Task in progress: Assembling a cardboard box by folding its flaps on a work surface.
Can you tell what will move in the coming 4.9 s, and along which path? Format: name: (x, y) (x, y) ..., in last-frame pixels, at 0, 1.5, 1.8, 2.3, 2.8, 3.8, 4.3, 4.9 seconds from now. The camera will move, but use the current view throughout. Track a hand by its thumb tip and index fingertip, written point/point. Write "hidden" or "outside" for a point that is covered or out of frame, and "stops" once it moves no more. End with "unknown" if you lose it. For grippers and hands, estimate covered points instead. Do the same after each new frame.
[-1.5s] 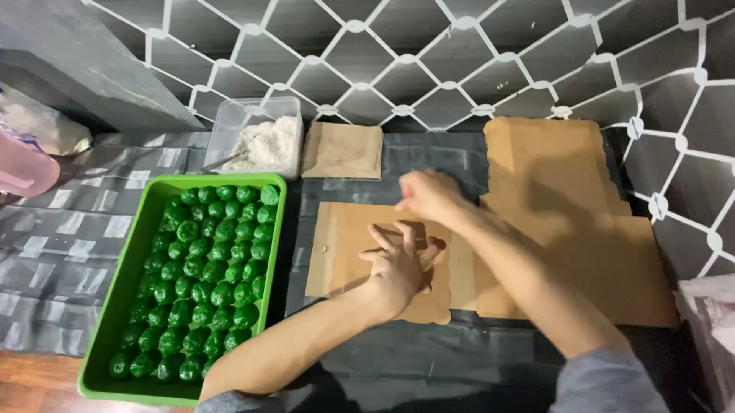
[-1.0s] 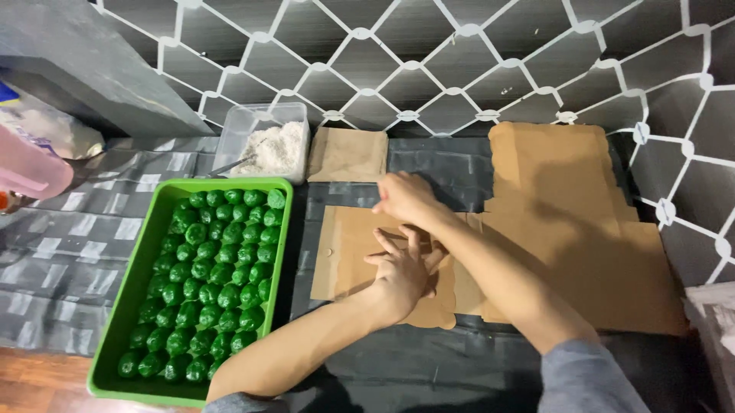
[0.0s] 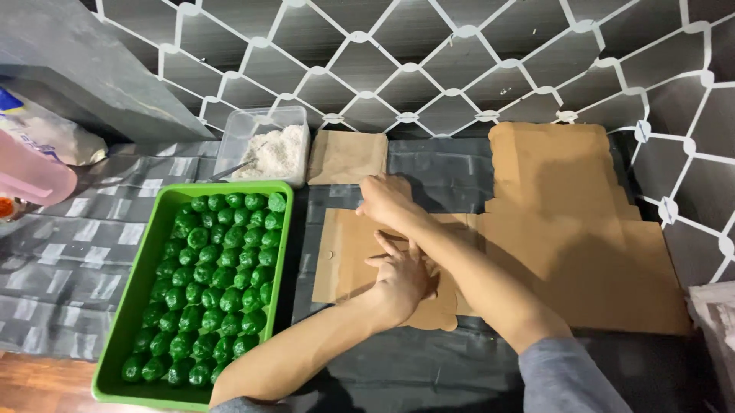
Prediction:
left hand: (435, 292)/(423, 239) (434, 297)/(435, 253) (434, 297)/(435, 255) (434, 298)/(434, 252) (434, 293)/(434, 253) (432, 296)/(431, 256) (432, 298)/(432, 260) (433, 296)/(433, 252)
right hand: (358, 211)/(367, 200) (396, 217)/(407, 210) (350, 216)/(359, 208) (411, 217)/(421, 211) (387, 217)/(397, 209) (421, 219)/(431, 212) (361, 216)/(369, 206) (430, 218)/(441, 213)

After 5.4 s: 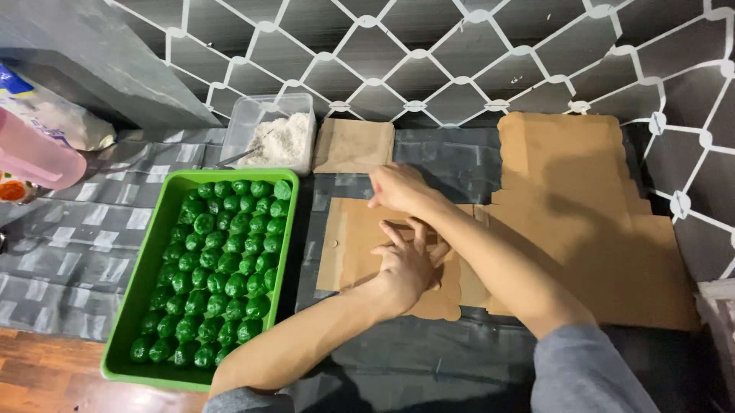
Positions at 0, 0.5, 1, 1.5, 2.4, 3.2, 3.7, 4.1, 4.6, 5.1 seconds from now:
left hand: (436, 289)/(438, 246) (410, 203)/(406, 159) (352, 216)/(372, 143) (346, 206)/(375, 149) (353, 182)/(362, 144) (356, 183)/(372, 121) (374, 183)/(359, 172) (428, 298)/(420, 240) (346, 187)/(345, 174) (339, 211)/(330, 184)
right hand: (369, 206)/(378, 198) (442, 212)/(454, 210) (447, 208)/(449, 206) (384, 208)/(395, 197) (394, 188)/(397, 162) (395, 189)/(400, 164) (395, 190)/(405, 174) (408, 191)/(413, 185) (438, 207)/(444, 205) (434, 201)/(440, 197)

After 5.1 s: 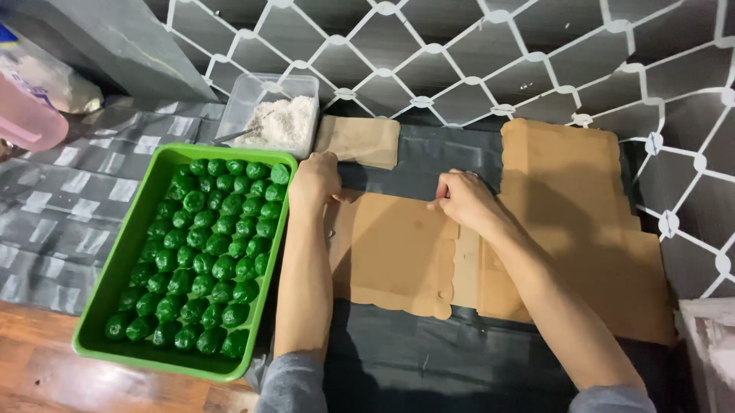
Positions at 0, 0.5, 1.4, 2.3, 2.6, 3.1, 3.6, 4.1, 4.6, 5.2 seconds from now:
left hand: (338, 206)/(330, 177) (344, 201)/(335, 181) (341, 201)/(341, 190) (352, 207)/(341, 150) (353, 207)/(364, 150) stops
right hand: (435, 204)/(442, 201) (361, 194)/(371, 187) (387, 199)/(394, 195) (392, 209)/(399, 203) (427, 199)/(426, 202) (389, 199)/(394, 195) (390, 192)/(391, 191) (447, 207)/(454, 208) (364, 187)/(368, 182) (424, 203)/(431, 199)

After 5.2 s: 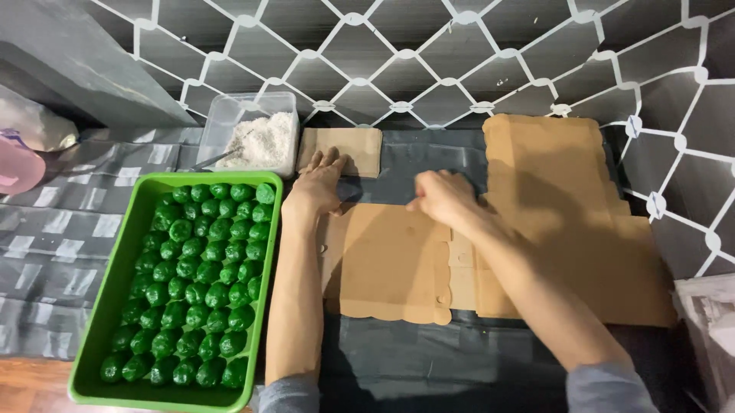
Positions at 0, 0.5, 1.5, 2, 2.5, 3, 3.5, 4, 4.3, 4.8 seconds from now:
right hand: (413, 205)/(420, 200) (393, 205)/(397, 201) (424, 200)/(429, 199) (353, 201)/(363, 189) (432, 208)/(438, 205) (348, 207)/(358, 196) (411, 209)/(418, 205) (365, 199)/(378, 191) (430, 209)/(437, 209) (346, 206)/(357, 183)

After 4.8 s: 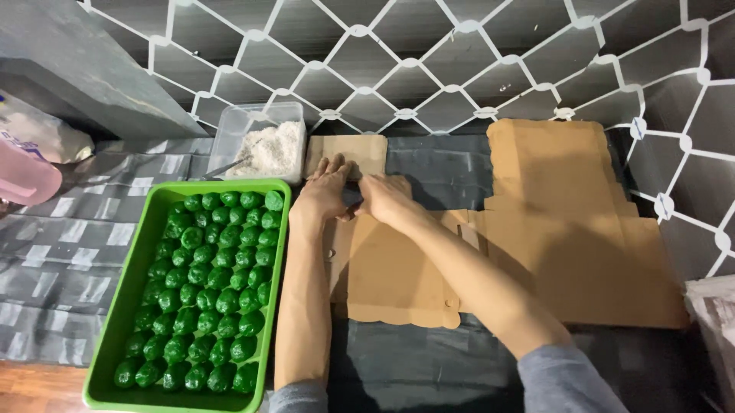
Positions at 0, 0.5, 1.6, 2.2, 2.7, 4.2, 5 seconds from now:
right hand: (353, 211)/(364, 189) (420, 211)/(427, 206) (384, 198)/(389, 205) (440, 214)/(447, 210) (344, 218)/(363, 189) (435, 208)/(436, 207) (437, 220)/(444, 214)

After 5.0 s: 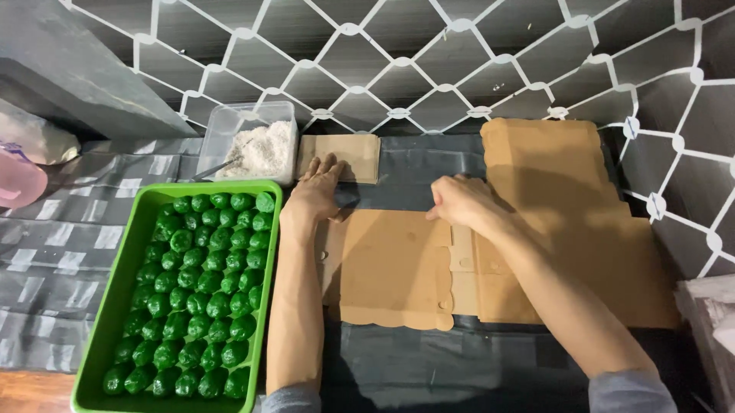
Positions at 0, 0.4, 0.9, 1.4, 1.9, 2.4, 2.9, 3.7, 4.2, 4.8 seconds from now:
right hand: (430, 218)/(437, 213) (351, 213)/(363, 197) (425, 212)/(434, 207) (351, 210)/(363, 196) (426, 214)/(435, 213) (358, 211)/(364, 201) (398, 210)/(405, 203) (415, 209)/(421, 204) (379, 214)/(386, 203) (358, 210)/(366, 202)

